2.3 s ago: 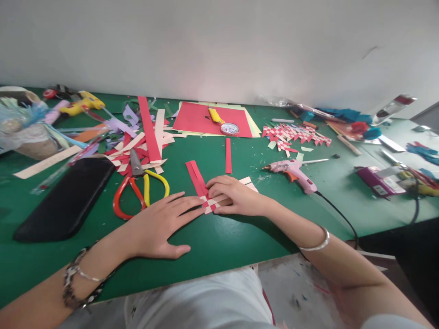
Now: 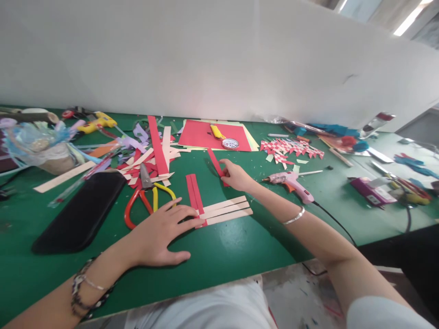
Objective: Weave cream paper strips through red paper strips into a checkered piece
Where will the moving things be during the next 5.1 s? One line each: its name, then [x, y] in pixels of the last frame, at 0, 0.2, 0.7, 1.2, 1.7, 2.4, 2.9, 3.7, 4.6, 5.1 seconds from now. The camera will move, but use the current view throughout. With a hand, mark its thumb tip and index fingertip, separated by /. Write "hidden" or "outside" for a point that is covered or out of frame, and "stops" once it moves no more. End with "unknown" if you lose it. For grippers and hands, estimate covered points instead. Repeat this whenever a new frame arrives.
red and cream woven paper piece: [209, 212] [209, 212] [210, 213] [212, 211] [211, 212] [210, 213] [211, 213] [215, 206] [212, 210] [212, 211]
folded red paper strip: [218, 167] [223, 169] [255, 174] [265, 188] [220, 203] [214, 186] [231, 186] [269, 191] [260, 198] [257, 195]
left hand: [188, 252]/[205, 224] [190, 240]/[204, 213] [211, 230]/[208, 214] [210, 221]/[205, 215] [218, 220]/[218, 181] [203, 201]/[204, 204] [213, 212]/[214, 205] [231, 215]/[233, 205] [245, 210]/[246, 206] [246, 209]/[243, 208]
right hand: [224, 178]/[218, 165] [225, 177]/[220, 177] [251, 193]/[249, 198] [263, 208]/[262, 211] [244, 201]/[234, 207] [226, 200]/[214, 213] [225, 195]/[226, 202] [266, 206]/[264, 213] [261, 209]/[258, 217] [258, 206]/[255, 213]

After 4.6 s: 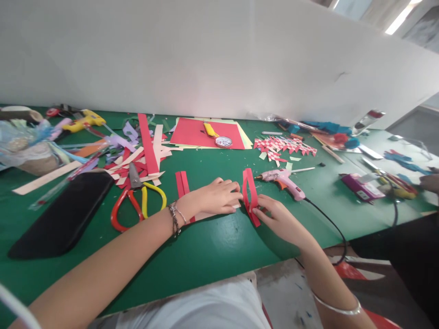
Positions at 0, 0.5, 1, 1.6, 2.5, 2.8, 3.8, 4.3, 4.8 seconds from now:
folded red paper strip: [251, 196] [248, 194] [244, 189] [240, 188] [237, 192] [242, 191] [246, 193] stops
left hand: [237, 209]/[239, 205] [238, 208]/[235, 207] [237, 207]/[232, 208] [230, 207]/[234, 206] [225, 203]/[241, 184] [224, 202]/[240, 181] [226, 205]/[244, 192] [224, 205]/[240, 197] [221, 202]/[239, 189]
right hand: [253, 208]/[250, 216] [250, 205]/[247, 211] [243, 201]/[241, 207] [240, 199]/[238, 203] [240, 199]/[236, 203] [245, 199]/[243, 204] [248, 202]/[244, 205] [246, 203]/[243, 207] [246, 204]/[240, 206]

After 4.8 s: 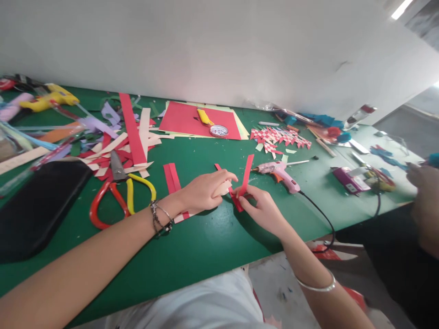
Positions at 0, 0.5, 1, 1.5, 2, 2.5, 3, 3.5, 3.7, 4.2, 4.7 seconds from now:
red and cream woven paper piece: [192, 205] [192, 205] [192, 206] [191, 205] [190, 207] [189, 209] [188, 208] [188, 209] [186, 209] stops
folded red paper strip: [241, 189] [229, 199] [238, 190] [239, 189] [241, 190] [240, 192] [240, 189] [235, 193] [234, 194] stops
left hand: [215, 195]/[234, 182] [219, 198]/[233, 183] [223, 193]/[235, 178] [225, 189]/[235, 177] [228, 187]/[235, 175] [226, 185]/[234, 175] [226, 182]/[233, 180] [224, 184]/[232, 173] [222, 183]/[229, 171] [218, 189]/[225, 183] [217, 190]/[219, 194]
right hand: [241, 198]/[235, 200] [233, 205]/[229, 209] [236, 197]/[234, 199] [241, 194]/[239, 195] [245, 194]/[240, 198] [249, 193]/[245, 198] [250, 191]/[247, 196] [243, 195]/[240, 200] [242, 196]/[240, 200] [241, 198]/[238, 203] [239, 199]/[235, 204]

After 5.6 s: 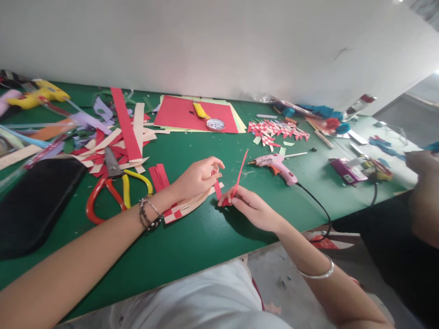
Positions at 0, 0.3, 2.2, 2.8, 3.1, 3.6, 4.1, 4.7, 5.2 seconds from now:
red and cream woven paper piece: [180, 207] [182, 207] hidden [193, 203] stops
folded red paper strip: [229, 194] [234, 185] [213, 209] [208, 200] [215, 215] stops
right hand: [231, 197]/[229, 205] [236, 189]/[235, 197] [215, 218]/[212, 222] [215, 221]/[213, 223] [217, 221]/[214, 224] [215, 225]/[214, 227] stops

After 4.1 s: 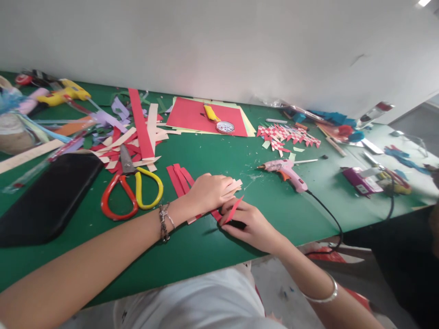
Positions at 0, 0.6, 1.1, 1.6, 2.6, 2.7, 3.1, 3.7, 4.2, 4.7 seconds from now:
folded red paper strip: [222, 216] [222, 217] [223, 216] [223, 213] [220, 186] [218, 185] [210, 182] [201, 192] stops
left hand: [235, 193]/[232, 194] [234, 192]/[233, 192] [230, 190]/[221, 196] [219, 189]/[217, 180] [206, 188]/[204, 199] [205, 188]/[201, 201] [203, 194]/[199, 207] [193, 199]/[192, 213] [181, 201]/[190, 206] [177, 188]/[186, 197]
right hand: [223, 226]/[221, 230] [223, 227]/[223, 230] [224, 227]/[222, 230] [225, 226]/[222, 228] [218, 210]/[216, 215] [217, 209]/[217, 214] [215, 209]/[215, 209] [220, 195]/[214, 193] [229, 188]/[220, 181] [228, 188]/[221, 183]

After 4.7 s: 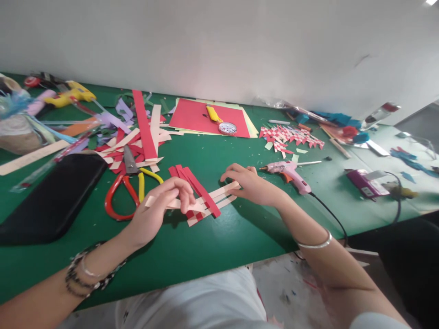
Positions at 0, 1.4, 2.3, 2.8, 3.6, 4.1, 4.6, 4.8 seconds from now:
left hand: [179, 189]/[188, 198] [197, 215]/[206, 213] [192, 216]/[205, 215] [192, 222]/[206, 217] [188, 225]/[204, 217] [193, 226]/[206, 219] [189, 226]/[205, 219] [189, 225]/[204, 221]
right hand: [230, 190]/[223, 184] [220, 190]/[226, 195] [219, 189]/[222, 195] [210, 183]/[215, 185] [197, 172]/[207, 178] [182, 166]/[182, 168] [193, 175]/[191, 178] [219, 183]/[219, 185]

